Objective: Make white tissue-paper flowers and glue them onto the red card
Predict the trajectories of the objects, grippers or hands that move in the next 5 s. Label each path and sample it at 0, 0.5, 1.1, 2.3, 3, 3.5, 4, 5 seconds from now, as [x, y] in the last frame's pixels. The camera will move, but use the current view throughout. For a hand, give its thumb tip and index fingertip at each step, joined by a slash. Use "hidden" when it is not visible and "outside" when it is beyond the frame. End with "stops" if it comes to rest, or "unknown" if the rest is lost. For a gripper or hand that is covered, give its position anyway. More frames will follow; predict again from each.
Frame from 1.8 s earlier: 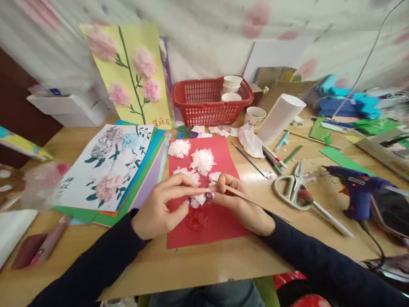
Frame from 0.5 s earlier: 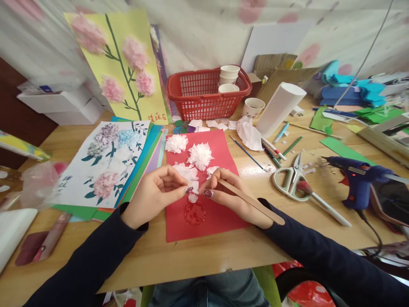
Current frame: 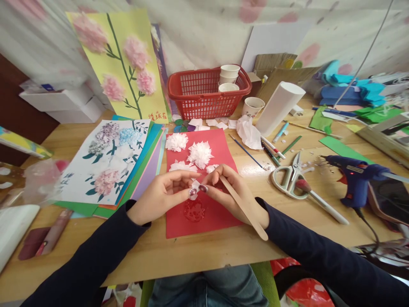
flat wooden stick: [242, 205] [245, 200] [239, 191] [224, 195] [224, 192] [222, 194] [230, 182] [232, 182]
small white tissue-paper piece: [195, 188] [200, 185] [192, 195] stops
left hand: [193, 190]/[200, 176] [193, 189]/[198, 187] [186, 193]/[191, 192] [187, 194]/[194, 195] [186, 194]/[194, 194] [187, 194]/[194, 195] [177, 175]/[185, 175] [124, 145]/[116, 142]
right hand: [204, 187]/[217, 184] [204, 187]/[215, 183] [204, 179]/[200, 198] [192, 187]/[205, 202] [193, 185]/[203, 202] [191, 187]/[200, 203] [206, 170]/[208, 189] [209, 173]/[209, 189]

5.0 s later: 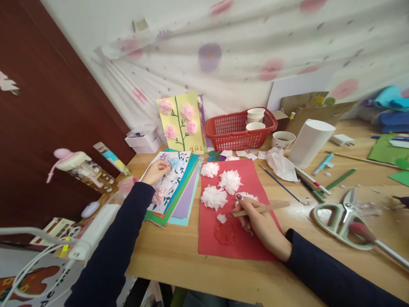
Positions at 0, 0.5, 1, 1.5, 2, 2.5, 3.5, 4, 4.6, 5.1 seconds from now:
flat wooden stick: [259, 210] [259, 210] [262, 207] [269, 216] [274, 212] [269, 215] [268, 224] [269, 226] [266, 225] [261, 212]
small white tissue-paper piece: hidden hidden [214, 182] [235, 199] [237, 203] [234, 202] [233, 203] [233, 203] [234, 205] [228, 198]
left hand: [173, 170]/[168, 168] [172, 172]/[169, 172] [218, 185]/[212, 181] [236, 204]/[234, 196] [228, 202]/[231, 202] [232, 201]/[232, 199] [233, 205]/[233, 195] [230, 202]/[227, 191] [229, 205]/[230, 185] [224, 196]/[221, 180]
right hand: [237, 198]/[237, 214] [237, 196]/[238, 215] [239, 193]/[238, 204] [237, 201]/[240, 208] [244, 195]/[240, 210] [238, 201]/[236, 211] [235, 205]/[229, 217] [235, 204]/[230, 216] [236, 215]/[232, 218] [248, 192]/[230, 200]

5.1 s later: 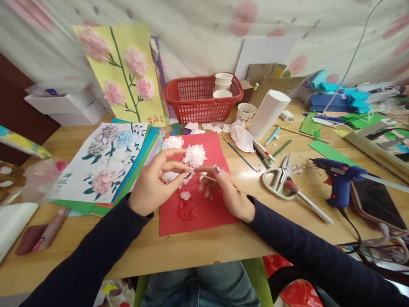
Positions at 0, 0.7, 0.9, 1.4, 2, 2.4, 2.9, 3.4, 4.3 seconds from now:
flat wooden stick: [224, 184] [215, 193] [213, 195] [210, 196] [216, 186] [220, 184] [222, 183] [224, 184] [227, 191]
small white tissue-paper piece: [191, 174] [185, 195] stops
left hand: [186, 172]/[183, 154] [179, 195]/[190, 177] [181, 194]/[190, 178] [180, 194]/[192, 178] [173, 179]/[183, 168] [88, 148]/[92, 145] [119, 160]/[112, 142] [106, 151]/[99, 142] [194, 182]/[189, 159]
right hand: [213, 166]/[194, 176] [191, 186]/[192, 201] [188, 188]/[193, 203] [185, 189]/[192, 203] [194, 176]/[195, 195] [199, 173]/[198, 192] [206, 170]/[202, 191] [204, 172]/[199, 187] [198, 180]/[199, 192]

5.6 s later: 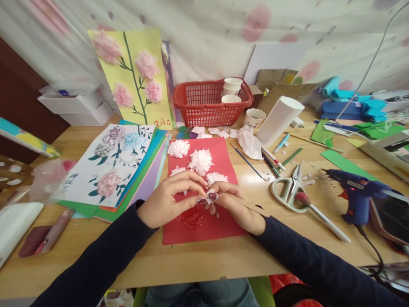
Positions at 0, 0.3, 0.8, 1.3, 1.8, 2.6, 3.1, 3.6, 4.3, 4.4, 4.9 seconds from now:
flat wooden stick: [238, 200] [237, 210] [234, 215] [255, 214] [228, 208] [225, 209] [223, 210] [224, 209] [224, 208] [224, 209] [228, 201]
small white tissue-paper piece: [210, 197] [204, 197] [202, 197] [201, 196] [198, 202] [197, 202] hidden hidden hidden hidden [197, 201]
left hand: [199, 193]/[205, 199] [198, 196]/[198, 201] [198, 198]/[204, 188] [197, 193]/[199, 195] [196, 198]/[198, 200] [194, 200]/[197, 201] [195, 199]/[198, 202] [194, 200]/[197, 202] [194, 200]/[197, 203] [195, 200]/[198, 203] [190, 187]/[197, 188]
right hand: [208, 193]/[211, 203] [206, 206]/[208, 207] [208, 204]/[205, 207] [224, 192]/[210, 200] [211, 194]/[206, 209] [208, 195]/[205, 211] [206, 196]/[209, 213] [205, 195]/[202, 211] [205, 196]/[201, 211] [205, 195]/[203, 211] [212, 184]/[209, 203]

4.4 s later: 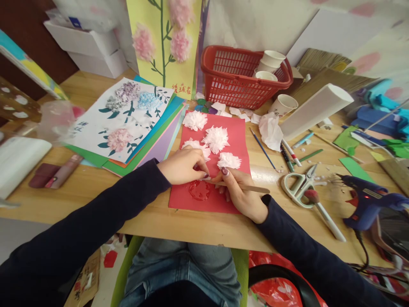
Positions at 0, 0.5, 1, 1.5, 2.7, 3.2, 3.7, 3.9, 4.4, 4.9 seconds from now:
flat wooden stick: [238, 187] [244, 180] [248, 181] [252, 174] [243, 181] [247, 181] stops
left hand: [205, 174]/[207, 178] [204, 160]/[211, 163] [207, 182]/[204, 188] [184, 192]/[184, 196] [141, 166]/[131, 177] [104, 119]/[107, 109] [130, 132]/[136, 138] [128, 130]/[133, 133] [129, 126]/[132, 116] [126, 124]/[129, 117]
right hand: [222, 170]/[213, 185] [234, 160]/[221, 180] [250, 156]/[232, 180] [253, 152]/[239, 171] [231, 163]/[222, 179] [239, 162]/[225, 175] [237, 163]/[224, 178] [236, 163]/[224, 177] [237, 162]/[226, 179] [239, 161]/[226, 177]

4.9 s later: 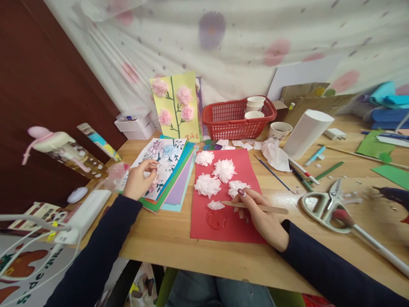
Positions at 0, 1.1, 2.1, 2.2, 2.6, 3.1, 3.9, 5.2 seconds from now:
flat wooden stick: [253, 206] [260, 198] [257, 199] [259, 200] [261, 199] [263, 201] [261, 203] [262, 204]
small white tissue-paper piece: [157, 169] [230, 194] [228, 200] [229, 199] [231, 198] [228, 195] [233, 198] [237, 191]
left hand: [156, 172]/[158, 166] [224, 193]/[223, 183] [220, 196]/[228, 182] [220, 197]/[229, 183] [221, 199]/[231, 187] [229, 198]/[227, 191] [228, 196]/[237, 198] [226, 195]/[235, 195]
right hand: [239, 188]/[235, 203] [237, 194]/[248, 196] [235, 196]/[248, 198] [236, 196]/[248, 197] [237, 195]/[247, 197] [239, 194]/[251, 198] [236, 196]/[251, 202] [238, 199]/[251, 202]

